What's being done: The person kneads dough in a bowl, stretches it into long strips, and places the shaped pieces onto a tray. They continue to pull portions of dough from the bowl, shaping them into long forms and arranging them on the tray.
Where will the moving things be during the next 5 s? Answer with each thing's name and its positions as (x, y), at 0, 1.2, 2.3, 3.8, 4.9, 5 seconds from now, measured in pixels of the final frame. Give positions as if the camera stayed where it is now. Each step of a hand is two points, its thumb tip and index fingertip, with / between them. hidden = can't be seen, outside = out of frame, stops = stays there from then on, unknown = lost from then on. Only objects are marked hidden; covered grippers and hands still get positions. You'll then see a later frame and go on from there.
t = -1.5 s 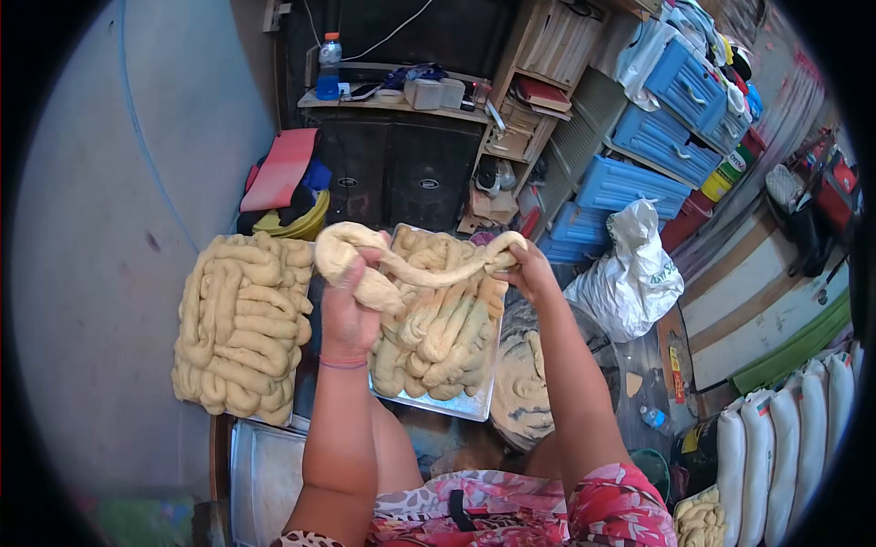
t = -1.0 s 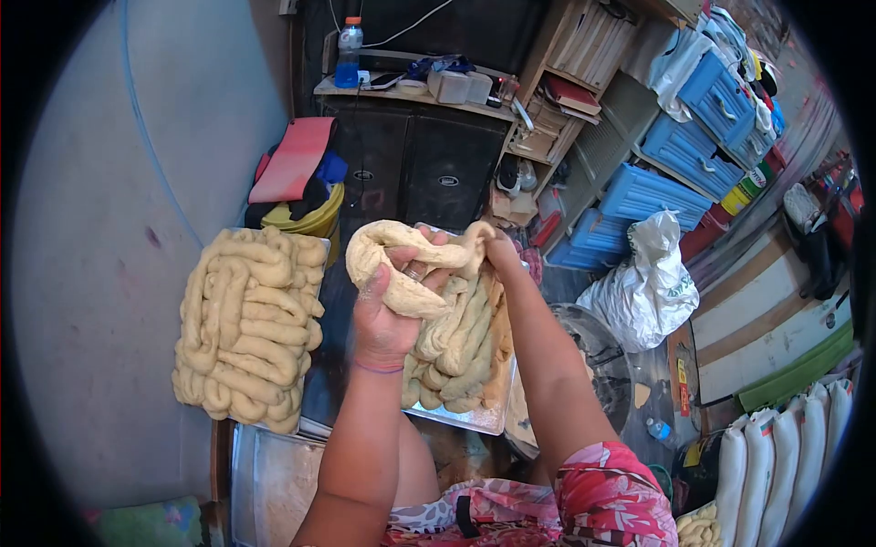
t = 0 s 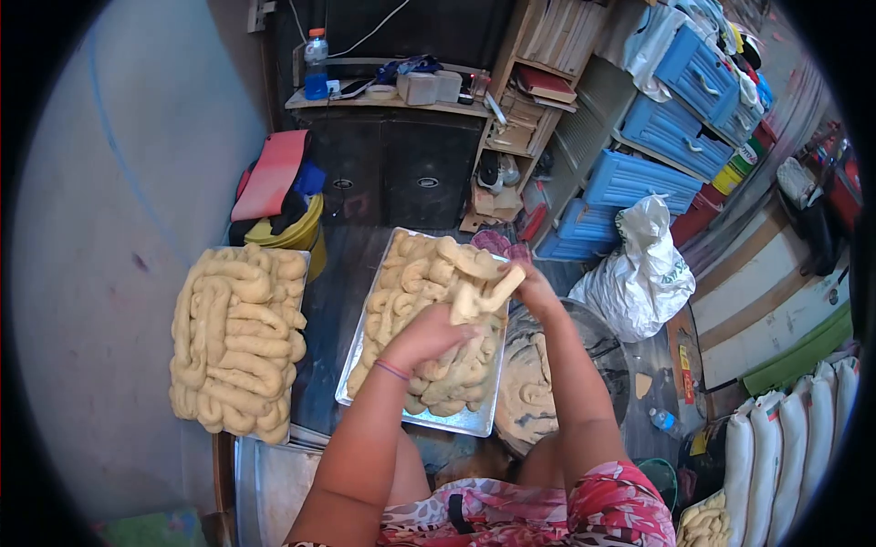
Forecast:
left hand: (478, 325)/(477, 319) (480, 279)/(475, 273) (451, 273)/(456, 251) (460, 288)/(460, 264) (525, 389)/(536, 368) (520, 400)/(529, 379)
right hand: (506, 270)/(501, 264) (489, 301)/(493, 271) (480, 304)/(471, 292) (475, 304)/(471, 293) (552, 353)/(555, 347) (549, 389)/(553, 386)

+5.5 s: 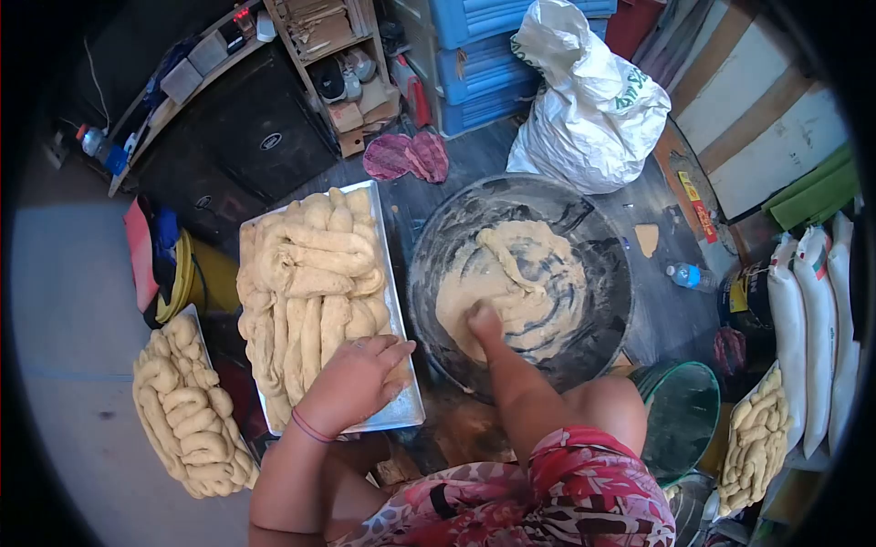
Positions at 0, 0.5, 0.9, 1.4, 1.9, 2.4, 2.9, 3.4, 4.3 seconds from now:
thin dough strip: (506, 260) (475, 343) (471, 329) (531, 356) (519, 380) (567, 402) (395, 444) (544, 414) (456, 463)
left hand: (401, 381)/(407, 344) (409, 382)/(414, 346) (449, 381)/(443, 334) (506, 369)/(490, 340) (480, 347)/(464, 306) (596, 326)/(570, 279) unknown
right hand: (467, 313)/(477, 305) (460, 324)/(472, 299) (474, 319)/(477, 317) (583, 362)/(570, 326) (491, 393)/(485, 321) (635, 338)/(633, 248) (485, 378)/(486, 370) (517, 391)/(512, 360) (480, 432)/(448, 366)

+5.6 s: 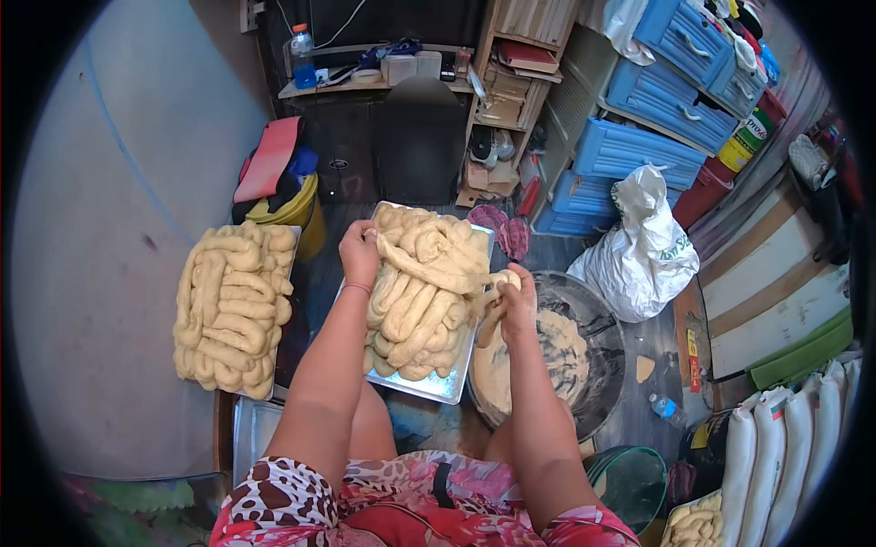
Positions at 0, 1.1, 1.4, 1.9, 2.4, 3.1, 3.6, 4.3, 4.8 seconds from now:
thin dough strip: (445, 278) (460, 268) (420, 303) (424, 283) (436, 291) (463, 296) (449, 303) (417, 302) (419, 295)
left hand: (374, 230)/(373, 224) (420, 259)/(421, 242) (372, 272)/(381, 255) (371, 279)/(377, 253) (405, 277)/(418, 264) (452, 313)/(448, 280) (450, 325)/(456, 283) (379, 304)/(384, 288) (379, 286)/(388, 281)
right hand: (500, 282)/(508, 265) (509, 311)/(507, 275) (470, 354)/(460, 331) (460, 305)/(462, 301) (449, 315)/(449, 298) (470, 297)/(470, 291) (473, 291)/(466, 282) (444, 316)/(455, 289) (450, 295)/(457, 284)

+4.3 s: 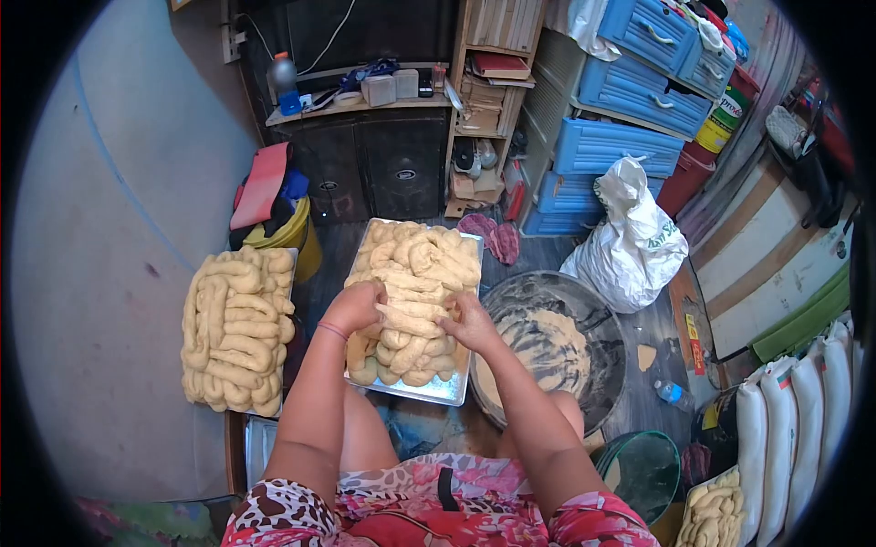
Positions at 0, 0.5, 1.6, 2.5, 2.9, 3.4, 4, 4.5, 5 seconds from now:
left hand: (378, 314)/(381, 298) (376, 296)/(384, 291) (426, 299)/(413, 270) (505, 391)/(507, 356) (540, 444)/(544, 417) (560, 457)/(563, 438) (570, 433)/(575, 415) (548, 361)/(551, 356) (542, 381)/(535, 375)
right hand: (441, 320)/(449, 294) (445, 300)/(450, 289) (422, 322)/(422, 294) (513, 398)/(520, 360) (631, 468)/(645, 445) (625, 520)/(649, 505) (627, 518)/(658, 500) (564, 445)/(586, 422) (571, 441)/(593, 419)

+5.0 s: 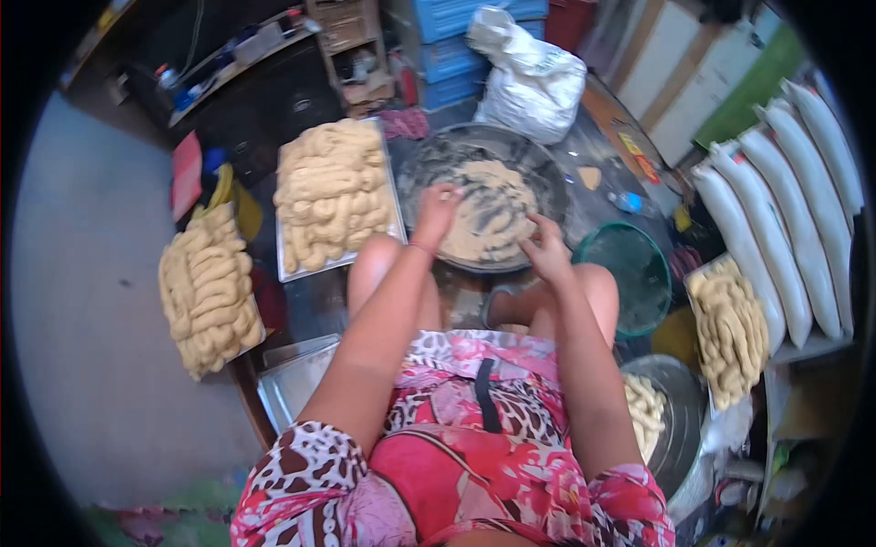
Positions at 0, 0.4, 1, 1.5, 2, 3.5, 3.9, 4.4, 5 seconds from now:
left hand: (457, 188)/(452, 188) (460, 203)/(453, 197) (468, 213)/(461, 195) (381, 200)/(354, 185) (383, 211)/(361, 195) (414, 233)/(405, 209) (415, 235)/(406, 218) (418, 241)/(411, 226) unknown
right hand: (515, 235)/(526, 208) (502, 230)/(513, 206) (477, 255)/(479, 233) (481, 254)/(483, 226) (478, 272)/(478, 251) (475, 261)/(487, 214) (474, 272)/(478, 231) (478, 278)/(477, 244) (477, 276)/(476, 241)

